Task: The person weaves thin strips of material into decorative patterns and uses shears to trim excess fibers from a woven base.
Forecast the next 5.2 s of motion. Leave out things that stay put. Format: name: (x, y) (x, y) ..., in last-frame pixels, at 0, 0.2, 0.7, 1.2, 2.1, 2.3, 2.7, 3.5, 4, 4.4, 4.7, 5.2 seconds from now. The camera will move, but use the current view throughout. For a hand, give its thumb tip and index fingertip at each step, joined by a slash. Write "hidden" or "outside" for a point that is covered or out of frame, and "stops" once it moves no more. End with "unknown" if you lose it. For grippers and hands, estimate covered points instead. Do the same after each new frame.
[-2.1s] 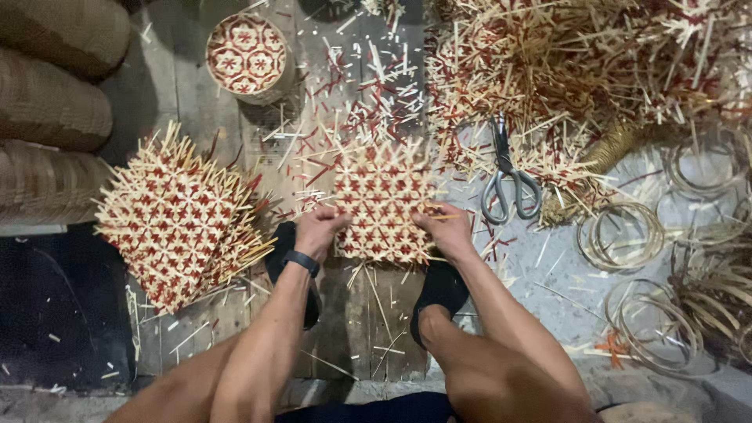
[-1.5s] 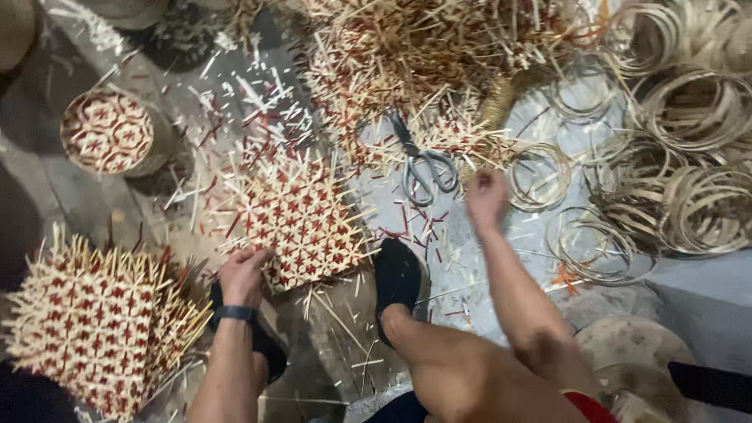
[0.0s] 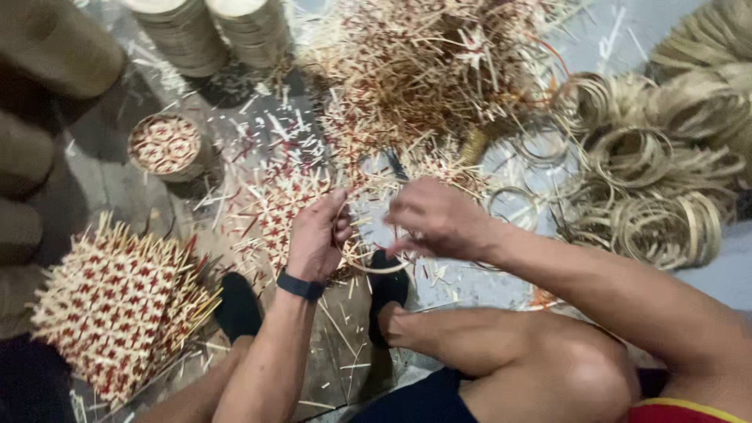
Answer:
red and cream woven mat: (288, 214) (288, 214) (288, 214) (288, 214) (288, 214) (288, 214) (288, 214) (288, 214) (288, 214) (288, 214) (288, 214) (304, 208)
thin bamboo ring: (378, 235) (375, 241) (369, 264) (312, 203) (313, 228) (311, 227) (318, 232) (316, 235) (319, 235) (319, 235) (321, 229) (323, 229)
left hand: (340, 190)/(352, 192) (329, 204)/(346, 202) (293, 195)/(309, 236) (250, 192)/(266, 200) (266, 189)/(265, 209) (267, 210)/(269, 213) (288, 236)/(280, 234) (287, 242)/(281, 239) (288, 237)/(284, 239) (289, 232)/(282, 232) (310, 201)/(310, 195) (314, 202)/(310, 210)
right hand: (394, 248)/(390, 219) (356, 206)/(353, 191) (318, 234)/(323, 224) (360, 163)/(342, 182) (330, 175)/(339, 198) (334, 203)/(337, 202) (340, 215)/(343, 210) (341, 220)/(345, 214) (344, 222)/(347, 216) (340, 217)/(348, 214) (323, 252)/(329, 270) (338, 209)/(344, 213)

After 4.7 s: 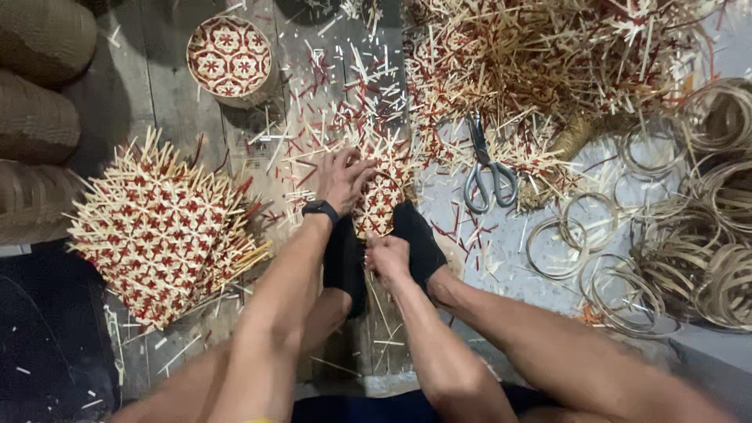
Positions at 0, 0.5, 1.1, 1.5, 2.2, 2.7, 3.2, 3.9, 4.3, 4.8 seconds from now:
red and cream woven mat: (376, 200) (378, 202) (371, 200) (358, 199) (405, 203) (390, 202) (394, 173) (395, 179) (403, 182) (398, 187)
thin bamboo ring: (374, 204) (376, 205) (370, 205) (359, 205) (387, 190) (377, 205) (381, 183) (382, 189) (388, 192) (382, 196)
metal shears: (484, 165) (484, 165) (484, 165) (484, 165) (484, 165) (482, 173) (451, 213) (433, 191) stops
round wooden mold: hidden hidden hidden hidden (388, 202) (377, 205) (381, 184) (382, 191) (387, 193) (382, 197)
left hand: (372, 172)/(373, 164) (374, 169)/(365, 175) (359, 159)/(352, 152) (335, 183)/(334, 184) (371, 229)/(379, 218) (396, 221)/(374, 187) (393, 205)/(367, 166) (401, 209)/(374, 170) (396, 218)/(385, 173) (390, 224)/(384, 176)
right hand: (368, 228)/(370, 249) (402, 190)/(406, 195) (376, 153)/(377, 154) (347, 166)/(362, 175) (508, 203)/(514, 203) (478, 204)/(488, 194) (451, 230)/(464, 216) (452, 201)/(463, 192) (448, 203)/(463, 192) (454, 204)/(466, 187)

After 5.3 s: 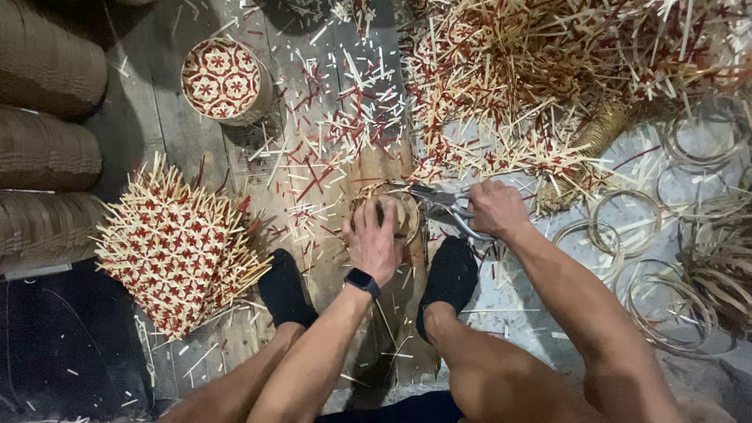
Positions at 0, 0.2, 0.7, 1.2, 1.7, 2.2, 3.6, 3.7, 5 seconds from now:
red and cream woven mat: (387, 215) (382, 220) (377, 218) (378, 218) (380, 216) (377, 217) (396, 227) (397, 227) (387, 223)
thin bamboo ring: (387, 215) (382, 220) (377, 218) (378, 218) (380, 216) (377, 217) (396, 225) (397, 226) (387, 223)
metal shears: (450, 203) (439, 201) (431, 201) (428, 201) (424, 200) (432, 202) (498, 178) stops
round wooden mold: (387, 216) (383, 220) (379, 220) (378, 219) (380, 218) (378, 218) (397, 228) (398, 229) (387, 222)
left hand: (396, 239)/(388, 199) (400, 230)/(384, 200) (396, 231)/(373, 203) (398, 232)/(381, 205) (395, 234)/(378, 210) (390, 237)/(381, 201) (391, 192)/(386, 189) (388, 191)/(383, 188) (368, 235)/(374, 233)
right hand: (468, 209)/(480, 194) (452, 216)/(471, 194) (445, 212)/(464, 197) (444, 212)/(464, 197) (438, 215)/(459, 195) (451, 212)/(465, 195) (422, 204)/(426, 207) (421, 206)/(425, 206) (417, 236)/(418, 237)

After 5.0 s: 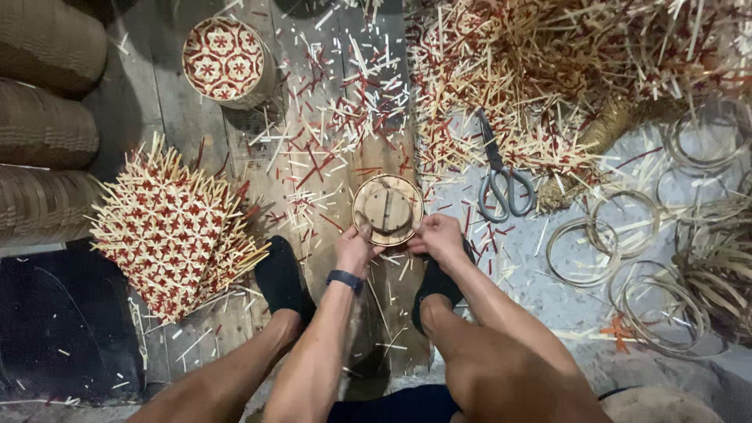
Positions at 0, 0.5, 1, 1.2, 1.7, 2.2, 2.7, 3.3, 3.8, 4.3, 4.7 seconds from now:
red and cream woven mat: (388, 210) (396, 205) (374, 210) (360, 213) (361, 180) (222, 46) (229, 48) (224, 61) stops
thin bamboo ring: (388, 210) (396, 205) (374, 210) (360, 213) (361, 180) (222, 46) (229, 48) (224, 61) stops
round wooden mold: (388, 210) (400, 209) (401, 215) (451, 200) (440, 221) (443, 212) (444, 206) (373, 207) (350, 220) (350, 220) hidden
red and cream woven mat: (163, 235) (163, 235) (163, 235) (163, 235) (163, 235) (163, 235) (163, 235) (163, 235) (157, 235) (258, 167) (377, 210)
left hand: (368, 222)/(374, 220) (372, 198)/(375, 186) (351, 187)/(358, 197) (318, 182)/(323, 185) (383, 212)/(378, 191) (237, 101)/(243, 85) (247, 105)/(251, 88) (360, 191)/(356, 181) (205, 257)/(189, 241) (294, 248)/(281, 221) (351, 232)/(331, 214)
right hand: (417, 225)/(418, 226) (386, 224)/(411, 190) (393, 226)/(411, 199) (451, 203)/(457, 192) (454, 221)/(457, 215) (466, 214)/(464, 206) (467, 210)/(465, 205) (422, 188)/(412, 194) (414, 219)/(414, 220) (444, 200)/(417, 203) (420, 200)/(421, 203)

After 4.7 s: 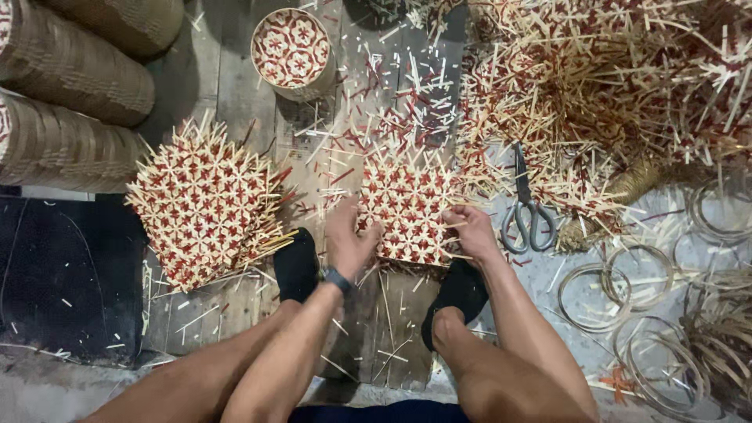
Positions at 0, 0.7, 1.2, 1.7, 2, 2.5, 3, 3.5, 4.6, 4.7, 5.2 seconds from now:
thin bamboo ring: hidden hidden (642, 283) (651, 319) (624, 363) (574, 410) (484, 372) (438, 309) (418, 230) (417, 223) (407, 212)
left hand: (373, 228)/(358, 206) (358, 217)/(350, 212) (341, 198)/(313, 181) (446, 240)/(456, 221) (557, 395)/(591, 385) (428, 370)/(460, 332) (411, 218)/(434, 203) (391, 184)/(402, 242) (398, 169)/(384, 183) (391, 164)/(387, 181) (373, 199)/(369, 191)
right hand: (444, 211)/(443, 214) (579, 252)/(578, 252) (618, 312)/(630, 315) (655, 299)/(658, 287) (658, 314)/(661, 296) (595, 344)/(583, 328) (474, 308)/(466, 290) (416, 252)/(413, 243) (466, 190)/(465, 222) (466, 188)/(457, 213) (444, 207)/(448, 200)

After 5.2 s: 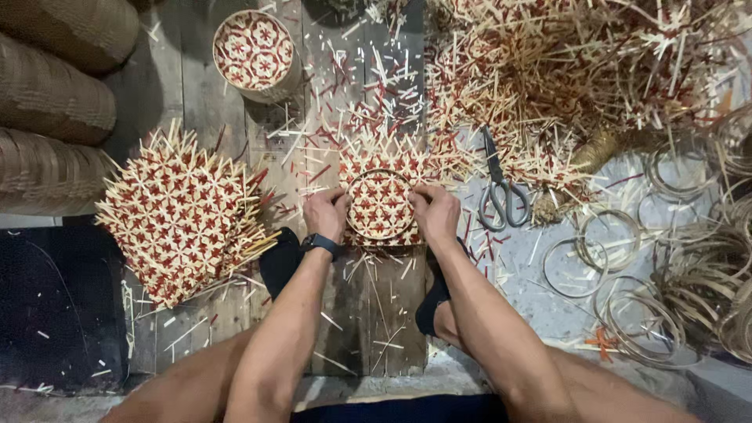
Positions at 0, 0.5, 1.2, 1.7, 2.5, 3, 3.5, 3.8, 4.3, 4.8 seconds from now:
metal shears: (499, 183) (499, 183) (499, 183) (499, 183) (499, 183) (499, 183) (499, 183) (499, 183) (499, 183) (482, 187)
round wooden mold: hidden hidden hidden hidden hidden hidden hidden hidden (396, 181) (379, 197)
red and cream woven mat: (382, 200) (382, 200) (382, 200) (382, 200) (385, 196) (382, 203) (377, 201) (369, 202) (398, 173) (381, 193)
thin bamboo ring: (380, 204) (380, 204) (381, 205) (380, 205) (382, 199) (381, 206) (377, 203) (369, 204) (396, 175) (379, 196)
left hand: (346, 196)/(341, 189) (346, 196)/(339, 193) (346, 195)/(340, 187) (365, 175)/(364, 167) (379, 158)/(376, 160) (382, 167)/(379, 166) (350, 165)/(345, 172) (350, 177)/(349, 181) (379, 194)/(380, 184) (397, 217)/(375, 182)
right hand: (413, 194)/(417, 188) (414, 195)/(417, 191) (415, 197)/(418, 193) (403, 204)/(406, 224) (372, 231)/(377, 244) (408, 184)/(414, 196) (368, 161)/(384, 171) (365, 164)/(382, 175) (549, 204)/(565, 204) (483, 222)/(498, 203)

